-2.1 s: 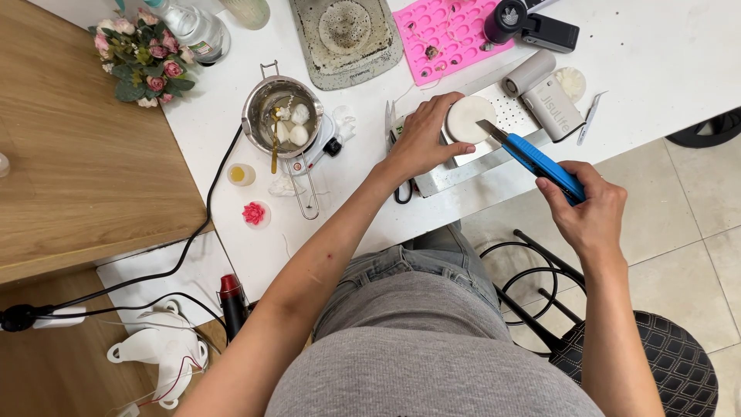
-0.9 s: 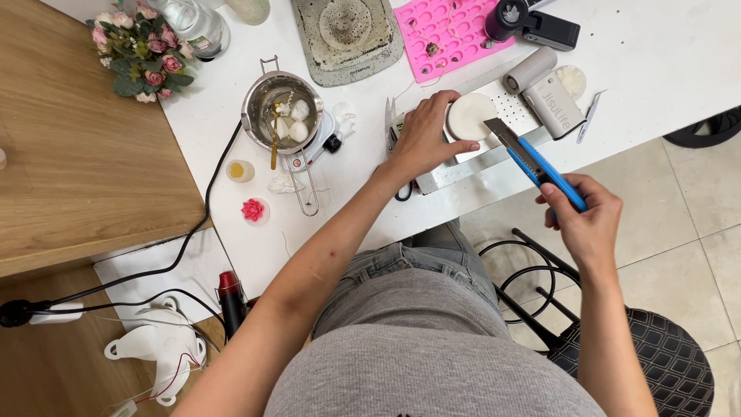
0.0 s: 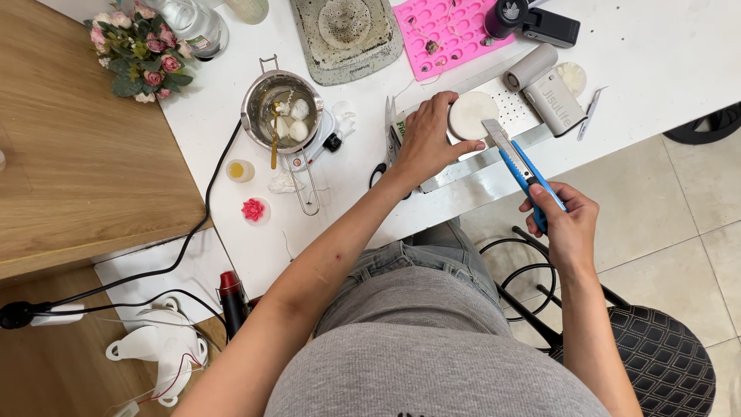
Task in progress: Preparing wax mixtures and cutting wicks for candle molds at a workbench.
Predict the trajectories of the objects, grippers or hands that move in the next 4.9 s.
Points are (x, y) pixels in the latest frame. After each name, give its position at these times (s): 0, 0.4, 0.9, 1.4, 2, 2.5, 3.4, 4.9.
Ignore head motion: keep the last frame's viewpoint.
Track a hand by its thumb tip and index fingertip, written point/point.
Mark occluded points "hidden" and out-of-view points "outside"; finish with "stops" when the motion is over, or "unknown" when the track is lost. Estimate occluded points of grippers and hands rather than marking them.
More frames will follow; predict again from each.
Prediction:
blue utility knife: (524, 174) (524, 171) (529, 170) (520, 182) (526, 190) (590, 201) (554, 174) (504, 193)
left hand: (485, 150)/(455, 96) (486, 150)/(455, 96) (485, 149)/(455, 95) (464, 124)/(469, 116) (323, 85)/(323, 83) (491, 138)/(491, 130) (267, 128)/(264, 127) (474, 153)/(456, 92)
right hand: (535, 186)/(529, 191) (536, 183)/(530, 190) (540, 184)/(534, 189) (529, 193)/(524, 193) (535, 205)/(529, 202) (599, 223)/(589, 219) (564, 192)/(555, 191) (505, 202)/(500, 203)

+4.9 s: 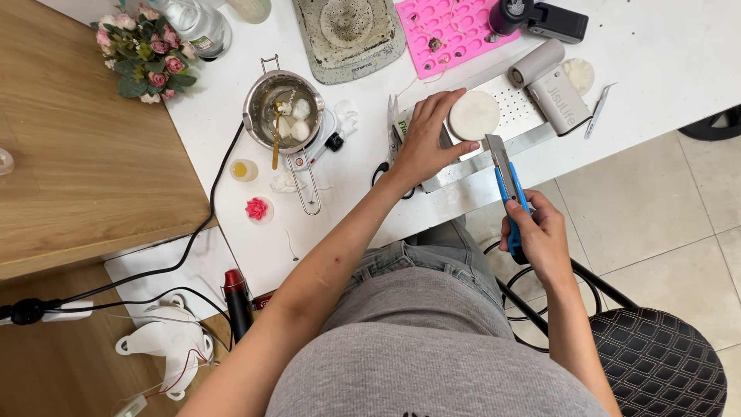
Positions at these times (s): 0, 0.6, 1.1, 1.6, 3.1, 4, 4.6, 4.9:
blue utility knife: (509, 191) (511, 189) (511, 191) (510, 190) (511, 196) (531, 201) (609, 170) (621, 116)
left hand: (480, 150)/(462, 89) (479, 150)/(460, 90) (477, 152)/(462, 93) (477, 153)/(463, 93) (264, 118)/(257, 128) (362, 148)/(342, 135) (380, 180)/(381, 174) (370, 194)/(370, 188)
right hand: (510, 201)/(505, 201) (513, 199)/(506, 202) (514, 196)/(506, 200) (514, 196)/(507, 197) (512, 206)/(506, 201) (530, 212)/(525, 209) (615, 173)/(599, 171) (626, 120)/(610, 121)

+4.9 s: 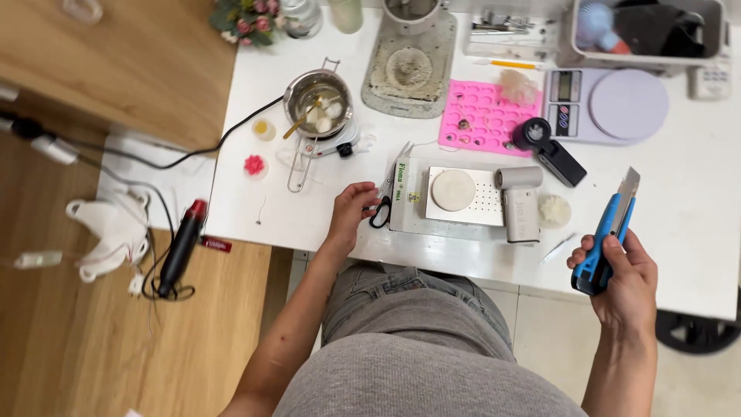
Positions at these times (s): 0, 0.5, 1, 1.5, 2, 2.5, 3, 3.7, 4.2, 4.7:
blue utility knife: (609, 229) (607, 212) (590, 197) (590, 200) (611, 215) stops
grey handheld fan: (520, 205) (520, 205) (520, 205) (520, 205) (523, 219) (477, 232) (496, 219) (508, 211) (512, 199) (528, 9)
round mold of white wax: (453, 190) (453, 190) (453, 190) (467, 188) (454, 199) (448, 201) (449, 199) (458, 194) (458, 190) (468, 178)
left hand: (371, 192)/(374, 188) (366, 215)/(366, 210) (424, 204)/(403, 183) (459, 213)/(442, 166) (460, 223)/(445, 170) (456, 224)/(445, 176) (455, 224)/(444, 174) (463, 219)/(449, 170) (462, 218)/(448, 165) (453, 206)/(434, 162)
right hand: (612, 235)/(599, 230) (602, 224)/(613, 198) (583, 217)/(608, 183) (581, 221)/(603, 199) (508, 232)/(548, 216) (478, 243)/(500, 219) (486, 235)/(516, 210) (487, 226)/(524, 204) (490, 226)/(527, 194) (505, 68)/(511, 14)

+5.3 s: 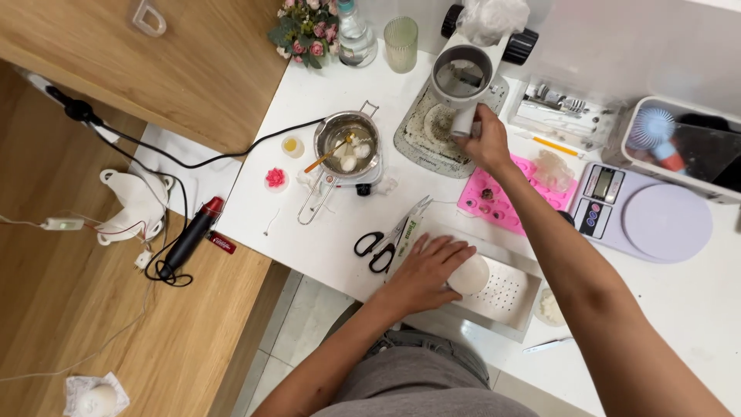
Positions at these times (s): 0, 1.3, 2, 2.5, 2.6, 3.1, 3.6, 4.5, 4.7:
grey handheld fan: (464, 119) (476, 49) (489, 43) (488, 42) (486, 40) (490, 47) stops
round mold of white wax: (469, 273) (447, 130) (459, 137) stops
left hand: (459, 302)/(469, 245) (451, 141)/(418, 106) (481, 87)/(465, 55) (482, 86)/(466, 57) (481, 86)/(466, 59) (482, 88)/(468, 64) (485, 88)/(466, 67) (481, 93)/(458, 62) (456, 107)/(435, 77)
right hand: (458, 136)/(467, 112) (492, 69)/(470, 26) (503, 69)/(491, 12) (502, 66)/(493, 14) (501, 66)/(489, 18) (506, 66)/(497, 14) (502, 67)/(496, 21) (510, 76)/(515, 23) (540, 94)/(568, 47)

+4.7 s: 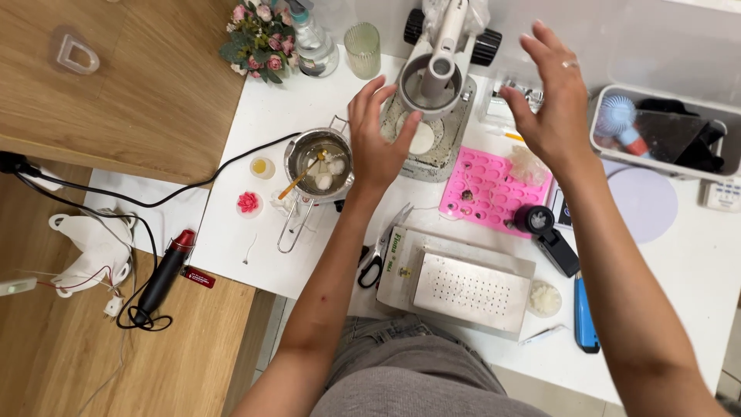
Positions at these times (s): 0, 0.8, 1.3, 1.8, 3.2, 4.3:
grey handheld fan: (446, 49) (453, 64) (447, 56) (457, 39) (438, 58) (438, 58)
left hand: (420, 115)/(395, 86) (450, 98)/(440, 57) (452, 97)/(435, 77) (457, 80)/(439, 54) (397, 260)/(394, 271) (395, 313)/(392, 305)
right hand: (500, 94)/(522, 46) (450, 88)/(467, 47) (449, 88)/(464, 50) (479, 71)/(480, 17) (596, 267)/(613, 250) (531, 307)/(552, 288)

